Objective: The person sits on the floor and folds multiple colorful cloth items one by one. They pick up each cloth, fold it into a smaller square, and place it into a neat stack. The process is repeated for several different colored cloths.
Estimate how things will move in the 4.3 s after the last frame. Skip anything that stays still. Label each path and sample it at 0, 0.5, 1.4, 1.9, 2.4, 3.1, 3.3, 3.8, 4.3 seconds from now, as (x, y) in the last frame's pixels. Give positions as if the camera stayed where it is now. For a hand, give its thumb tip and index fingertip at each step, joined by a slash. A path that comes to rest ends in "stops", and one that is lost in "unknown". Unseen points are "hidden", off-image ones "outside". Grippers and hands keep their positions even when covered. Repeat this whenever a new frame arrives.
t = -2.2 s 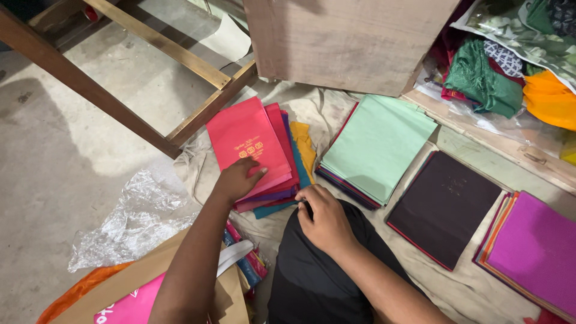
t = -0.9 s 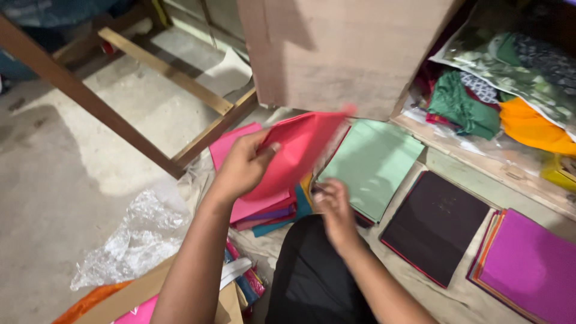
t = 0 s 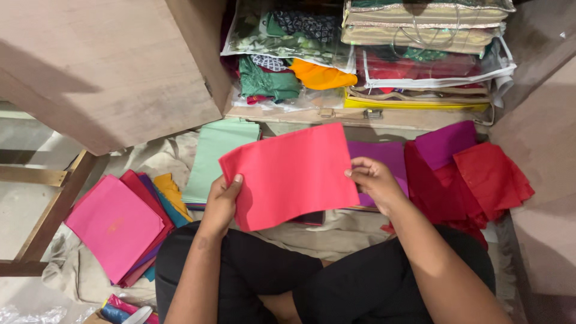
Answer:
coral-red cloth bag with gold print: (290, 176) (289, 162) (284, 206) (300, 159) (303, 167) (299, 176) stops
left hand: (241, 176)/(252, 177) (243, 170)/(246, 176) (270, 206)/(280, 183) (275, 191)/(269, 178) (266, 193)/(267, 188) (265, 201)/(264, 198) (264, 202)/(264, 199) stops
right hand: (348, 173)/(347, 167) (333, 156)/(337, 150) (290, 229)/(285, 224) (313, 201)/(316, 191) (319, 205)/(313, 198) (314, 214)/(312, 213) (313, 218)/(311, 212) (313, 221)/(311, 212) (312, 220)/(306, 207)

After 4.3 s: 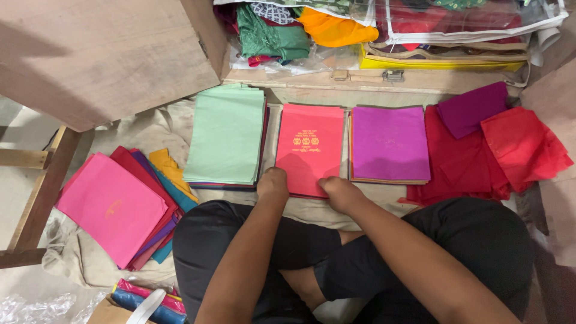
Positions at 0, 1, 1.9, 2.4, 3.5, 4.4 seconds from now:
coral-red cloth bag with gold print: (311, 148) (316, 135) stops
light pink cloth bag with yellow logo: (112, 208) (125, 191) (111, 180) (114, 179) (134, 187) (176, 168)
left hand: (278, 184)/(276, 177) (148, 208)/(127, 198) (106, 212)/(103, 206) (81, 216)/(107, 212) (141, 223)/(130, 210) (117, 206)/(110, 182)
right hand: (329, 200)/(322, 186) (223, 186)/(211, 163) (174, 214)/(169, 208) (174, 211)/(170, 206) (176, 211)/(172, 205) (206, 159)/(202, 154)

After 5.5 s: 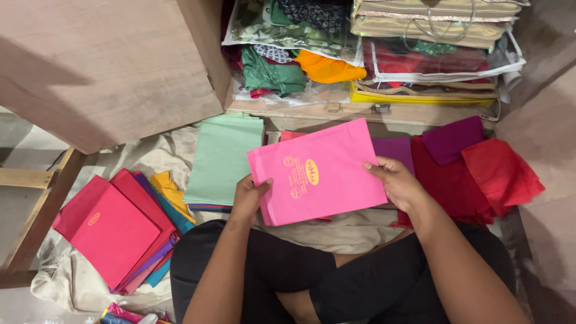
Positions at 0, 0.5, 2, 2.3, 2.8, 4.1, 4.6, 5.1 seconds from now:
light pink cloth bag with yellow logo: (317, 172) (315, 170) (307, 168) (308, 169) (307, 164) (316, 205) stops
pinkish-red cloth bag with oval logo: (104, 229) (104, 229) (104, 229) (104, 229) (104, 229) (98, 210) (234, 150) (300, 162)
pinkish-red cloth bag with oval logo: hidden hidden hidden hidden hidden hidden (239, 156) (299, 166)
left hand: (271, 179)/(274, 175) (271, 176)/(273, 172) (274, 198)/(272, 194) (276, 200)/(273, 197) (279, 191)/(279, 188) (119, 238)/(120, 225) (198, 181)/(191, 166) (257, 183)/(258, 174)
right hand: (366, 164)/(357, 163) (365, 161)/(357, 159) (328, 200)/(332, 201) (330, 196)/(331, 198) (330, 188)/(335, 181) (295, 189)/(295, 163) (318, 167)/(312, 156) (358, 158)/(355, 157)

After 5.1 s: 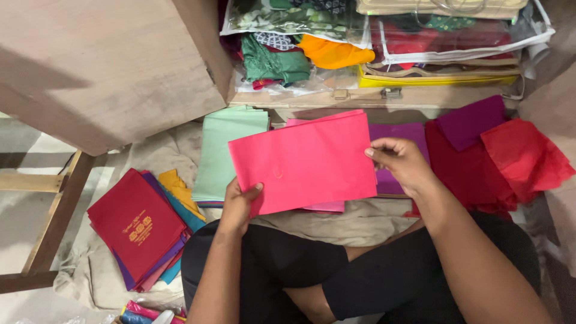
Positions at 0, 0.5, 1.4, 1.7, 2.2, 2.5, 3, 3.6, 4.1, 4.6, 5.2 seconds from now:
pinkish-red cloth bag with oval logo: (304, 160) (312, 155) (290, 156) (288, 141) (303, 136) (313, 166) (294, 182) (243, 158) stops
pinkish-red cloth bag with oval logo: (304, 164) (311, 160) (275, 170) (275, 165) (289, 169) (313, 168) (418, 129) (387, 135) (325, 157) (315, 175) (330, 180)
left hand: (261, 183)/(262, 173) (260, 176)/(266, 171) (242, 169)/(244, 161) (241, 170)/(244, 161) (249, 171)/(253, 163) (251, 169)/(260, 164) (261, 183)/(260, 178) (210, 182)/(195, 183) (287, 176)/(313, 176) (285, 163)/(293, 152) (313, 188)/(318, 181)
right hand: (368, 152)/(365, 151) (375, 145)/(379, 140) (350, 161)/(355, 164) (343, 158)/(349, 149) (344, 161)/(352, 152) (362, 148)/(358, 138) (431, 117)/(433, 104) (411, 121)/(407, 117) (329, 210)/(315, 209) (313, 225)/(305, 215) (372, 157)/(373, 155)

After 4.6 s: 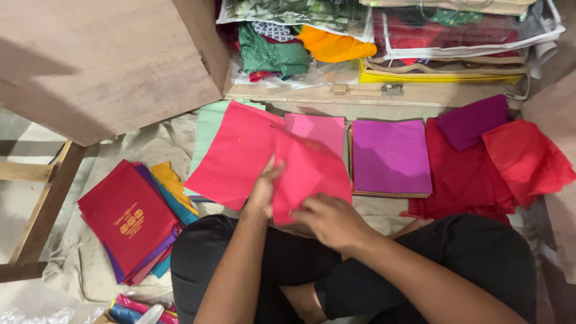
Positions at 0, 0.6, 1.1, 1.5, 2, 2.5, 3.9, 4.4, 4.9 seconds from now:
pinkish-red cloth bag with oval logo: (232, 155) (232, 155) (232, 155) (232, 155) (232, 155) (232, 155) (236, 152) (235, 151) (283, 139)
pinkish-red cloth bag with oval logo: (308, 173) (320, 177) (309, 165) (320, 148) (311, 155) (316, 157) (332, 147) stops
left hand: (278, 160)/(287, 148) (307, 186)/(312, 179) (285, 181)/(285, 167) (286, 170)/(285, 145) (284, 183)/(275, 169) (286, 194)/(280, 185) (253, 188)/(239, 159) (251, 165)/(247, 156) (262, 151)/(266, 140)
right hand: (304, 225)/(296, 215) (367, 157)/(368, 154) (333, 196)/(332, 201) (336, 191)/(339, 192) (336, 189)/(334, 188) (334, 192)/(334, 192) (326, 189)/(329, 187) (323, 187)/(324, 187) (318, 168)/(310, 161)

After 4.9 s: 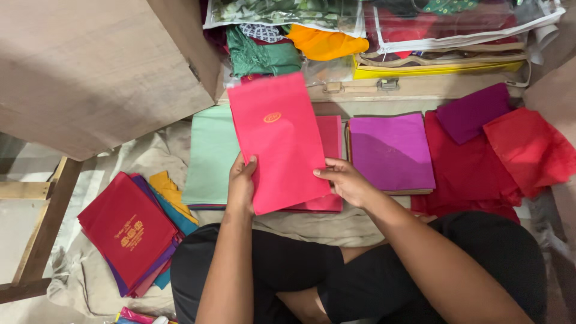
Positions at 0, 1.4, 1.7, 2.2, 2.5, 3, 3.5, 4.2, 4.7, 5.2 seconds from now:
pinkish-red cloth bag with oval logo: (278, 142) (309, 159) (308, 161) (308, 161) (308, 161) (306, 156) stops
dark red cloth bag with gold print: (127, 228) (127, 228) (127, 228) (127, 228) (127, 228) (127, 228) (127, 228) (112, 216) (120, 220) (120, 216)
left hand: (256, 156)/(260, 144) (276, 195)/(272, 192) (277, 196)/(271, 191) (281, 202)/(274, 192) (281, 204)/(279, 198) (282, 208)/(280, 196) (176, 228)/(137, 220) (141, 237)/(137, 230) (168, 236)/(147, 229) (157, 248)/(147, 224)
right hand: (316, 170)/(308, 163) (335, 199)/(338, 200) (338, 203)/(341, 207) (333, 209)/(340, 194) (328, 216)/(338, 199) (321, 208)/(324, 166) (286, 215)/(270, 188) (292, 208)/(278, 176) stops

